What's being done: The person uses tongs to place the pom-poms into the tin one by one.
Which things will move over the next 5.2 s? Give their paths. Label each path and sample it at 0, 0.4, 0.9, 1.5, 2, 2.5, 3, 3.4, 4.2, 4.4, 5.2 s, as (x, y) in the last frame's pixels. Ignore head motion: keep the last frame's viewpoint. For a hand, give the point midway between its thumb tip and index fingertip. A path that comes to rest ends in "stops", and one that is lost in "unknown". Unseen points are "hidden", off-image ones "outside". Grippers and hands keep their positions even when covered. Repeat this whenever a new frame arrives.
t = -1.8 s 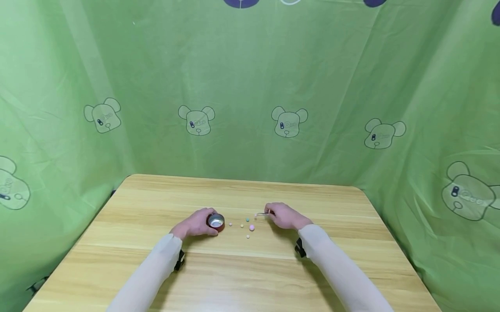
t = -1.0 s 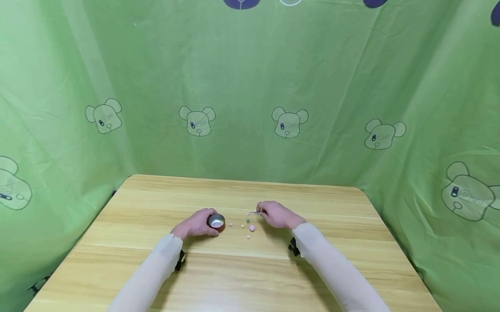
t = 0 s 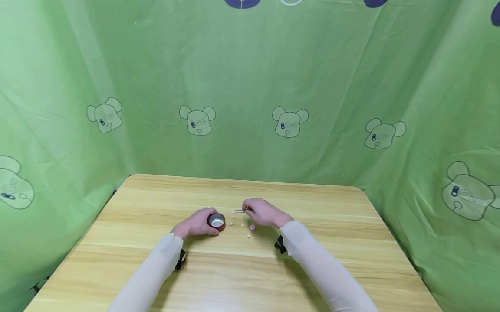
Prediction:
small metal tongs: (241, 211) (234, 212) (229, 214) (228, 215) (227, 214) (226, 213) (236, 213) (254, 218) (260, 222) stops
small pale pink pom-pom: (233, 212) (226, 213) (222, 217) (220, 218) (219, 218) hidden hidden hidden hidden hidden hidden
right hand: (256, 211) (249, 212) (245, 214) (243, 215) (242, 215) (241, 214) (251, 214) (267, 218) (276, 222) stops

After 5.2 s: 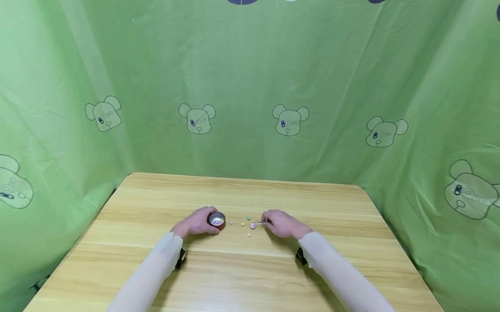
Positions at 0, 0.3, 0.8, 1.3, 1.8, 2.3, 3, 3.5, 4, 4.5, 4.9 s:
small metal tongs: (261, 223) (261, 223) (261, 221) (260, 218) (256, 214) (246, 210) (235, 209) (231, 212) (229, 214) (229, 216) (231, 218)
large pink pom-pom: (252, 226) (253, 226) (253, 225) (252, 222) (248, 218) (238, 213) (227, 212) (223, 215) (221, 218) stops
right hand: (275, 222) (275, 223) (275, 222) (275, 218) (271, 214) (260, 210) (249, 209) (246, 211) (244, 213) (244, 216) (245, 217)

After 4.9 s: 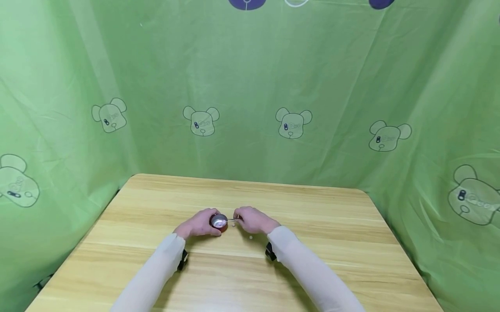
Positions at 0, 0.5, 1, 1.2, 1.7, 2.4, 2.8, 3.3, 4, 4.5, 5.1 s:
small metal tongs: (233, 220) (234, 218) (249, 216) (256, 216) (259, 218) (258, 219) (258, 219) (259, 219) (259, 217) (256, 215) (247, 211)
small teal pom-pom: (251, 221) (251, 221) (251, 221) (251, 221) (251, 221) (251, 221) (251, 221) (252, 221) (252, 218) (249, 216) (239, 213)
right hand: (247, 219) (250, 218) (264, 216) (270, 216) (273, 217) (272, 218) (272, 219) (272, 220) (272, 217) (269, 215) (260, 211)

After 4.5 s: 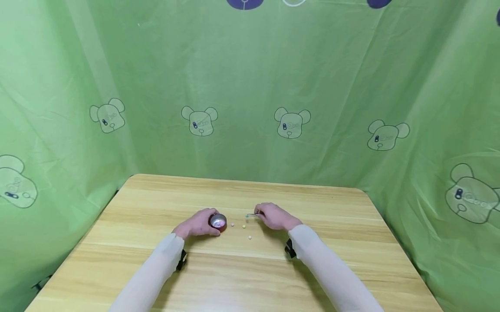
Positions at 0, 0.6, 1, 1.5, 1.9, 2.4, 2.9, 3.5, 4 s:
small metal tongs: (255, 214) (246, 211) (237, 210) (231, 214) (228, 216) (227, 216) (228, 216) (240, 220) (256, 227)
small teal pom-pom: (248, 216) (238, 212) (230, 212) (223, 216) (221, 218) (220, 217) hidden hidden hidden
right hand: (268, 214) (259, 211) (251, 210) (246, 212) (243, 215) (242, 215) (243, 216) (255, 219) (271, 227)

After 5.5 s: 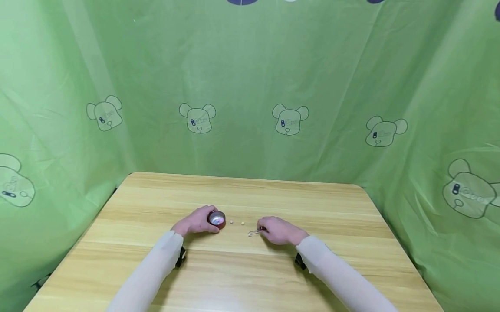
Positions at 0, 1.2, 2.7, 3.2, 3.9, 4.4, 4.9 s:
small metal tongs: (257, 231) (259, 229) (258, 220) (251, 212) (244, 209) (240, 209) (237, 206)
small whitish pom-pom: (249, 234) (252, 233) (250, 223) (243, 215) (236, 211) (232, 211) (229, 208)
right hand: (271, 231) (274, 229) (273, 220) (265, 212) (258, 209) (255, 209) (251, 206)

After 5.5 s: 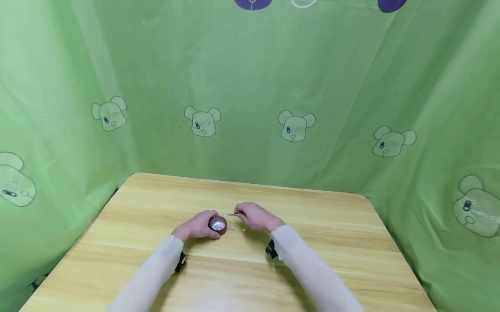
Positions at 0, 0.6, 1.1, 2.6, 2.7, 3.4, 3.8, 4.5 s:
small metal tongs: (234, 214) (228, 218) (226, 218) (249, 219) (251, 221) (252, 226) stops
right hand: (249, 214) (245, 217) (242, 217) (264, 219) (265, 220) (266, 225) stops

